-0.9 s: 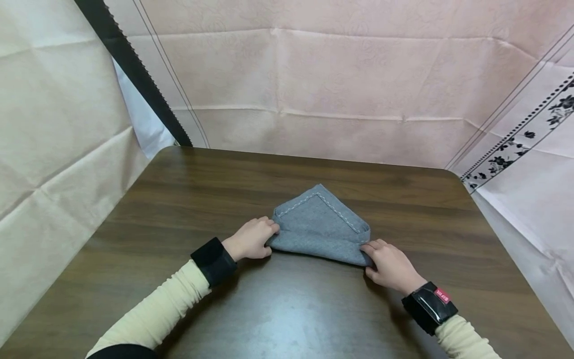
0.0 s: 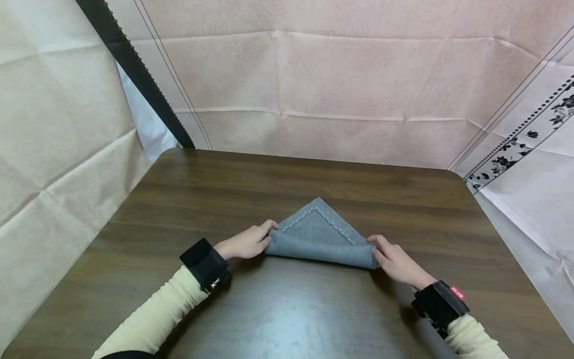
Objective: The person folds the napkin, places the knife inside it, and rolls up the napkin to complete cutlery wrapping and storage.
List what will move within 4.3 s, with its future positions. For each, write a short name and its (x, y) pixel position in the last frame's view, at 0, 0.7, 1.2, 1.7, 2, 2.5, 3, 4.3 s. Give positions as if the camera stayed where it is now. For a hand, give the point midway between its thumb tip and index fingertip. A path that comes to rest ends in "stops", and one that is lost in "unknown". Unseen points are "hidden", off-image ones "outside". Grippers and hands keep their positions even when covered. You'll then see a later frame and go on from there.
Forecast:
left hand: (274, 233) (274, 227) (277, 235) (274, 242) (274, 240) (276, 231) (281, 246) (304, 237)
right hand: (367, 246) (366, 239) (363, 244) (362, 258) (364, 255) (364, 246) (357, 256) (328, 241)

